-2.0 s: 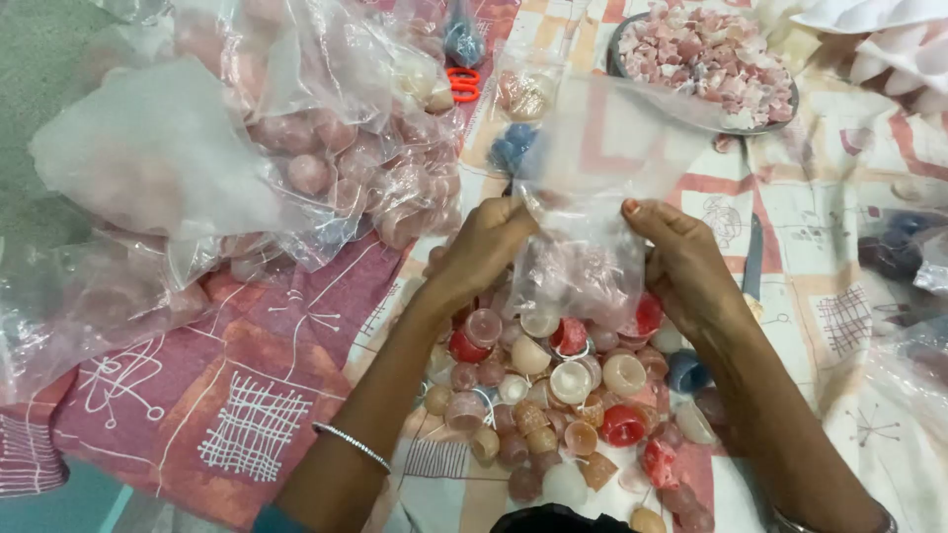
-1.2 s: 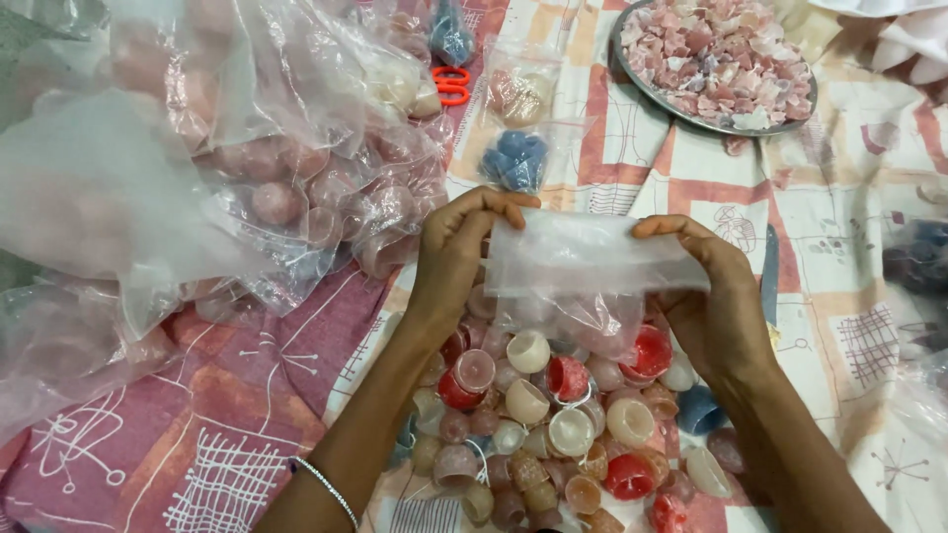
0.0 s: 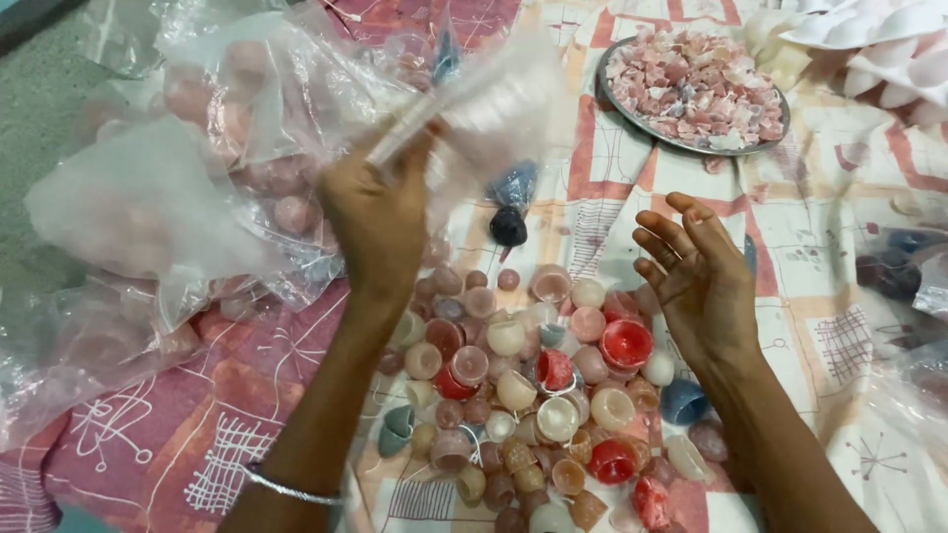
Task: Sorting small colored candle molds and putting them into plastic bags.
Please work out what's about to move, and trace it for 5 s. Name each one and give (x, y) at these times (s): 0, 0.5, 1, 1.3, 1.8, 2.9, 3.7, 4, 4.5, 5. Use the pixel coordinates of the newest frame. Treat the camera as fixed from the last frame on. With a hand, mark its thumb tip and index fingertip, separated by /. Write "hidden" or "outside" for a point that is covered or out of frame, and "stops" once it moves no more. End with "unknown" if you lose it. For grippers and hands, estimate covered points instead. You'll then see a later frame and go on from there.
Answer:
large clear bag of pink molds: (474, 118) (230, 50) (204, 111) stops
large red candle mold: (627, 342) (627, 342) (627, 342) (627, 342) (607, 344) (646, 315) stops
left hand: (430, 132)/(433, 130) (284, 115)/(262, 49) (470, 281)/(463, 239) (477, 302)/(485, 267) (499, 325)/(508, 295) (498, 329)/(509, 272) (497, 319)/(503, 268) (496, 322)/(504, 270) stops
right hand: (697, 218)/(672, 201) (687, 213)/(657, 208) (674, 229)/(654, 225) (589, 277)/(572, 253) (553, 345)/(525, 303) (678, 482)/(654, 383) (691, 497)/(683, 414) outside/(635, 530) outside outside

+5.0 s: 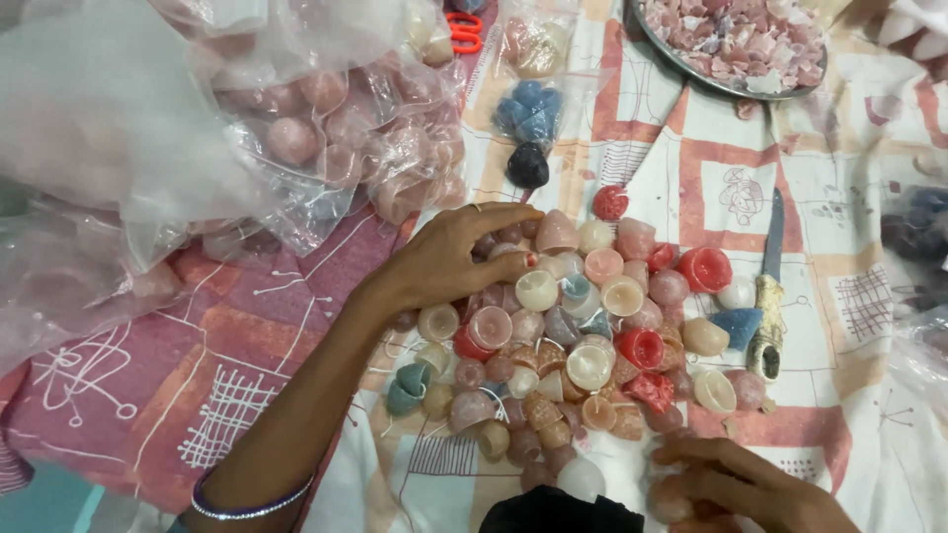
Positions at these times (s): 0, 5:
left hand: (529, 268)/(535, 216) (483, 178)/(518, 167)

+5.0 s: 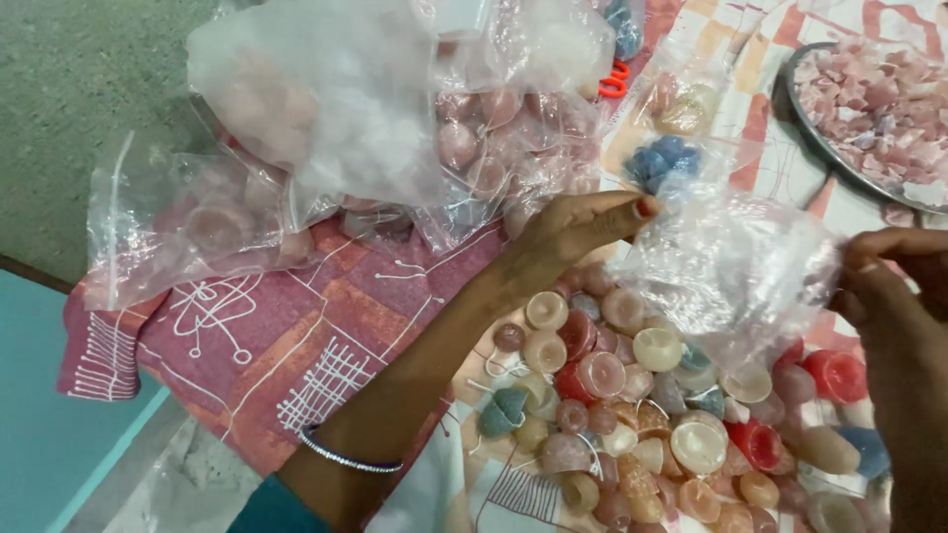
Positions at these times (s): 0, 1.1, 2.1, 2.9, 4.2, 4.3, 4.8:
small clear zip bag: (726, 274) (702, 290) (673, 282) (730, 234) (690, 236) (665, 214) (673, 356)
left hand: (640, 218)/(664, 213) (687, 259)/(643, 165) (632, 222)/(607, 225) (727, 293)/(721, 275) (745, 329)/(742, 296) (762, 347)/(769, 299) (683, 447)/(787, 298)

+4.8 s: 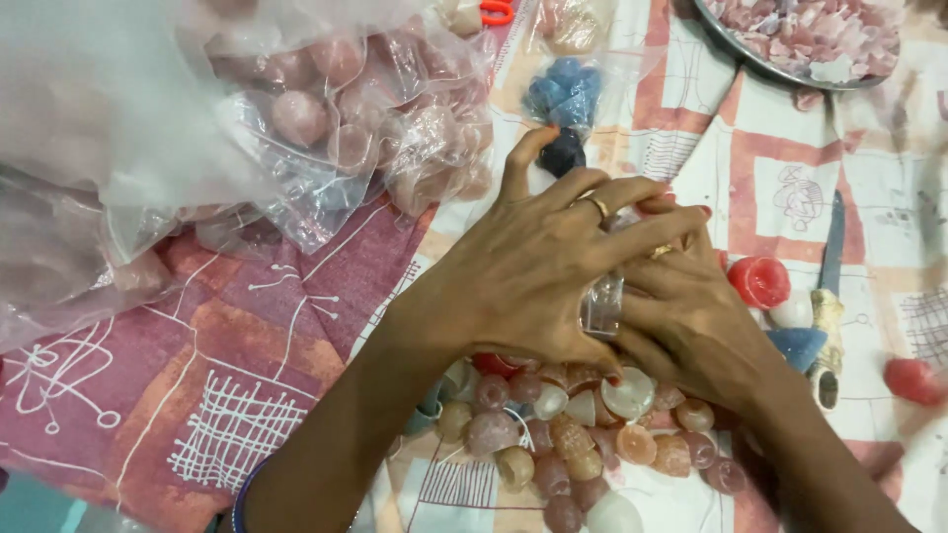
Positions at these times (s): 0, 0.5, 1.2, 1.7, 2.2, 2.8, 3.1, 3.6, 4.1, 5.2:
small clear zip bag: (601, 301) (607, 307) (617, 223) (616, 224) (603, 218) (603, 213) (597, 205) (597, 213) (585, 213) (595, 214)
cream round candle mold: hidden hidden (687, 313) (728, 210) hidden hidden hidden hidden hidden hidden
cream wide-rimmed candle mold: (627, 392) (627, 392) (627, 392) (627, 392) (627, 392) (625, 387) (613, 306) (720, 261) hidden hidden
cream cup candle mold: (597, 310) (597, 310) (597, 310) (597, 310) (597, 310) (597, 310) (596, 308) (684, 258) hidden hidden
left hand: (622, 394)/(701, 219) (615, 385)/(683, 215) (637, 317)/(657, 138) (632, 323)/(655, 146) (629, 296)/(649, 129) (627, 289)/(652, 123) (627, 279)/(647, 112) (628, 291)/(651, 124) (616, 271)/(643, 128) (602, 236)/(635, 113)
right hand: (606, 336)/(597, 306) (607, 338)/(606, 312) (677, 246)/(665, 199) (702, 237)/(753, 194) (705, 252)/(702, 239) (678, 410)/(638, 401) (649, 342)/(632, 306) (682, 316)/(697, 255) (728, 223)/(742, 168) (716, 252)/(730, 217)

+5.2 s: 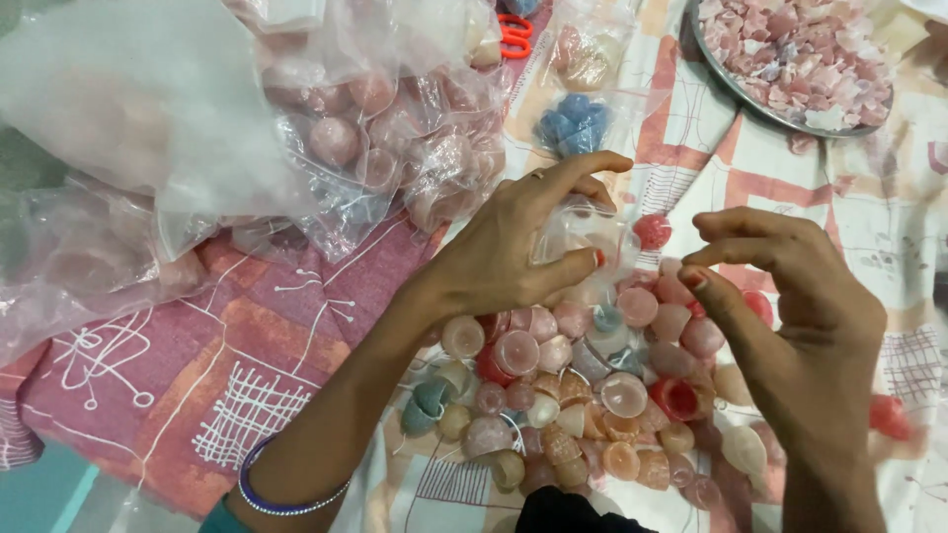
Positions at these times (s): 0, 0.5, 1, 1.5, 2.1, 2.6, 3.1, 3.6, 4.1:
small clear zip bag: (585, 249) (567, 223) (575, 251) (574, 267) (682, 292) (717, 299) (665, 332) (638, 298) (705, 250)
white translucent candle mold: hidden hidden (673, 277) (584, 261) (694, 313) hidden hidden hidden hidden
left hand: (591, 268)/(622, 164) (556, 200)/(597, 126) (564, 270)/(625, 159) (555, 256)/(561, 224) (686, 224)/(679, 187) (758, 236)/(760, 212) (701, 227)/(632, 234) (638, 260)/(639, 190) (681, 232)/(696, 182)
right hand: (688, 289)/(700, 260) (620, 364)/(639, 324) (673, 329)/(696, 276) (595, 294)/(611, 241) (679, 304)/(721, 275) (778, 270)/(789, 245) (834, 309)/(869, 290) (700, 277)/(705, 201) (789, 265)/(784, 241)

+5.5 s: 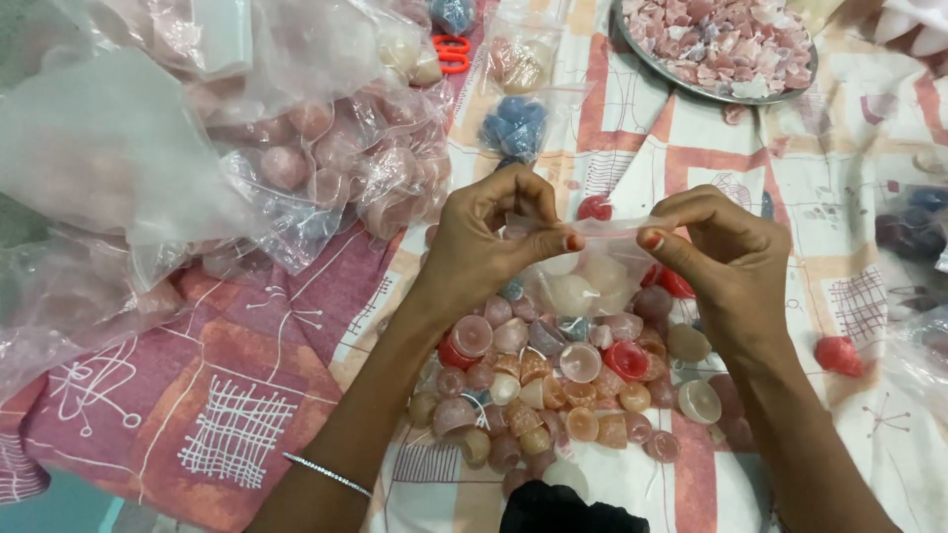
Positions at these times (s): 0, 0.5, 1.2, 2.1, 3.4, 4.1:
small clear zip bag: (590, 266) (590, 256) (383, 24) (470, 97) stops
large red candle mold: (675, 278) (675, 278) (675, 278) (675, 298) (662, 272) (662, 272)
pile of colored candle molds: (563, 367) (563, 367) (563, 367) (554, 374) (532, 331) (537, 336)
left hand: (577, 243)/(554, 221) (554, 212)/(541, 227) (312, 4)/outside (532, 300)/(543, 255) (430, 352)/(410, 288) (558, 486)/(509, 372)
right hand: (644, 241)/(651, 231) (665, 229)/(671, 223) (752, 190)/(720, 199) (663, 269)/(615, 270) (857, 392)/(872, 375) (693, 364)/(724, 318)

